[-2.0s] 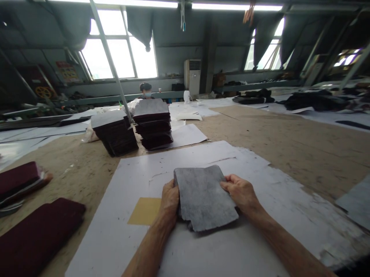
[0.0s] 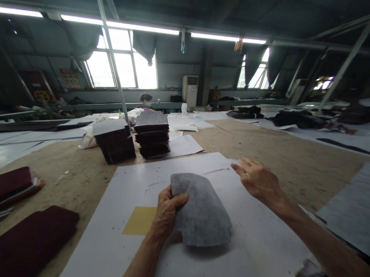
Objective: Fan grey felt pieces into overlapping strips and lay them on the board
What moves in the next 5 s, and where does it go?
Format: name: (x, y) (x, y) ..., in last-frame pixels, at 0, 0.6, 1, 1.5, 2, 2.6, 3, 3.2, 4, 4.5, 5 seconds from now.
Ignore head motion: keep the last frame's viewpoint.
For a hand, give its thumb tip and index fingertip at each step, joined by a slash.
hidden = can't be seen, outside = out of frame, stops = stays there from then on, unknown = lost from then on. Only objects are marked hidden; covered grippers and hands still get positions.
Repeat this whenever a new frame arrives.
stack of grey felt pieces: (201, 210) (204, 224) (199, 206) (200, 205) (191, 200) (198, 211) (201, 214) (200, 214) (198, 209) stops
left hand: (189, 196)/(187, 187) (187, 203)/(187, 192) (186, 195)/(183, 184) (187, 198)/(184, 186) (179, 190)/(179, 183) (184, 194)/(185, 187) (188, 191)/(183, 189) (188, 191)/(184, 190) (185, 192)/(181, 188) (185, 189)/(184, 186) (183, 190)/(183, 186)

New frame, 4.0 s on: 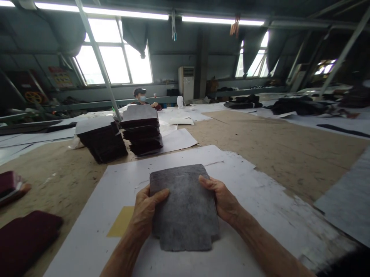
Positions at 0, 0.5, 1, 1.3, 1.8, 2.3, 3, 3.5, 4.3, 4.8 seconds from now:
stack of grey felt pieces: (184, 208) (186, 211) (186, 209) (184, 215) (185, 213) (186, 206) (187, 211) (187, 211) (183, 203) (183, 213)
left hand: (170, 190)/(167, 186) (170, 187)/(171, 184) (166, 188)/(169, 184) (163, 183)/(164, 183) (164, 185)/(167, 182) (175, 196)/(172, 189) (174, 197)/(172, 191) (173, 196)/(168, 195) (171, 198)/(167, 192) (167, 196)/(169, 189)
right hand: (197, 178)/(190, 178) (191, 187)/(189, 183) (190, 188)/(191, 179) (192, 195)/(189, 184) (191, 191)/(194, 182) (197, 182)/(195, 176) (196, 185)/(195, 182) (195, 188)/(192, 184) (194, 186)/(189, 182) (192, 195)/(188, 185)

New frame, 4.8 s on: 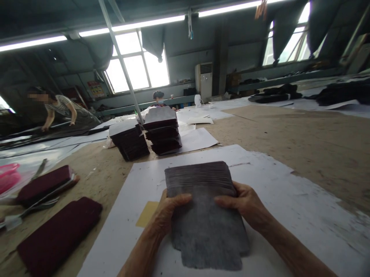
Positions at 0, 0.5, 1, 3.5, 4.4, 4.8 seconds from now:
stack of grey felt pieces: (206, 215) (206, 219) (210, 219) (212, 206) (208, 215) (204, 209)
left hand: (189, 196)/(191, 189) (187, 190)/(190, 185) (193, 194)/(192, 189) (197, 201)/(193, 192) (191, 190)/(194, 191) (189, 188)/(187, 185)
right hand: (215, 198)/(211, 187) (216, 196)/(214, 184) (222, 177)/(215, 176) (218, 189)/(213, 188) (219, 185)/(220, 179) (216, 189)/(210, 183)

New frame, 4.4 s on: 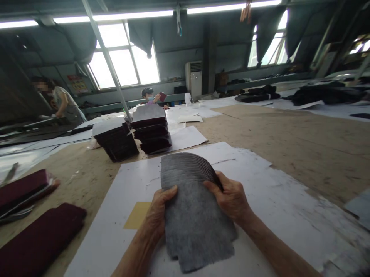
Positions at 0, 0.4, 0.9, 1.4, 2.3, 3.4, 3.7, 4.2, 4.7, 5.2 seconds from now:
stack of grey felt pieces: (195, 211) (192, 205) (196, 217) (196, 216) (197, 218) (193, 207) (184, 221) (193, 223) (200, 208) (195, 203)
left hand: (179, 188)/(182, 188) (177, 186)/(176, 183) (182, 192)/(180, 192) (180, 192)/(180, 194) (182, 192)/(181, 193) (176, 185)/(176, 187) (173, 202)/(173, 208) (178, 202)/(171, 201) (181, 190)/(177, 188) (177, 185)/(174, 183)
right hand: (206, 181)/(207, 175) (203, 186)/(199, 180) (210, 197)/(204, 188) (214, 205)/(210, 200) (215, 188)/(219, 191) (213, 163)/(211, 172) (216, 165)/(216, 168) (205, 172)/(207, 173) (206, 184)/(200, 177) (201, 180)/(195, 172)

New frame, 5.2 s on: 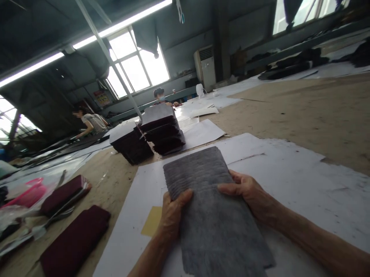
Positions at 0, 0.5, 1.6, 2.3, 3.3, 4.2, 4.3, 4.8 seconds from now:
stack of grey felt pieces: (213, 214) (213, 216) (212, 196) (213, 197) (216, 195) (214, 204) stops
left hand: (190, 191)/(188, 187) (194, 195)/(192, 194) (193, 176)/(195, 172) (199, 180)/(199, 178) (201, 180)/(200, 177) (179, 171)/(179, 169) (178, 171)/(179, 169) (185, 175)/(183, 169)
right hand: (217, 187)/(210, 176) (214, 187)/(210, 177) (220, 177)/(217, 168) (218, 173)/(217, 168) (226, 163)/(238, 176) (212, 205)/(200, 180) (215, 218)/(199, 197) (214, 204)/(204, 190)

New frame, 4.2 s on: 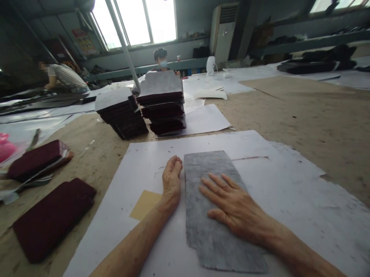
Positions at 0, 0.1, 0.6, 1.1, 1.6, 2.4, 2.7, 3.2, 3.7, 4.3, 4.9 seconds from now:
stack of grey felt pieces: (219, 209) (219, 209) (219, 209) (221, 212) (220, 211) (213, 193) (211, 184) (215, 192) (217, 181) (211, 174) (211, 176)
left hand: (179, 161)/(178, 157) (178, 160)/(178, 158) (186, 167)/(184, 159) (196, 192)/(192, 181) (190, 185)/(184, 192) (173, 164)/(175, 160) (177, 166)/(175, 162) (188, 165)/(183, 163) (195, 158)/(189, 152) (195, 153)/(193, 145) (198, 151)/(196, 147)
right hand: (211, 204)/(204, 178) (211, 216)/(198, 193) (213, 204)/(204, 187) (227, 191)/(232, 179) (232, 181)/(240, 190) (214, 206)/(206, 180) (217, 203)/(212, 175) (219, 165)/(227, 160) (226, 158)/(232, 159) (215, 153)/(218, 156) (217, 152)/(216, 153)

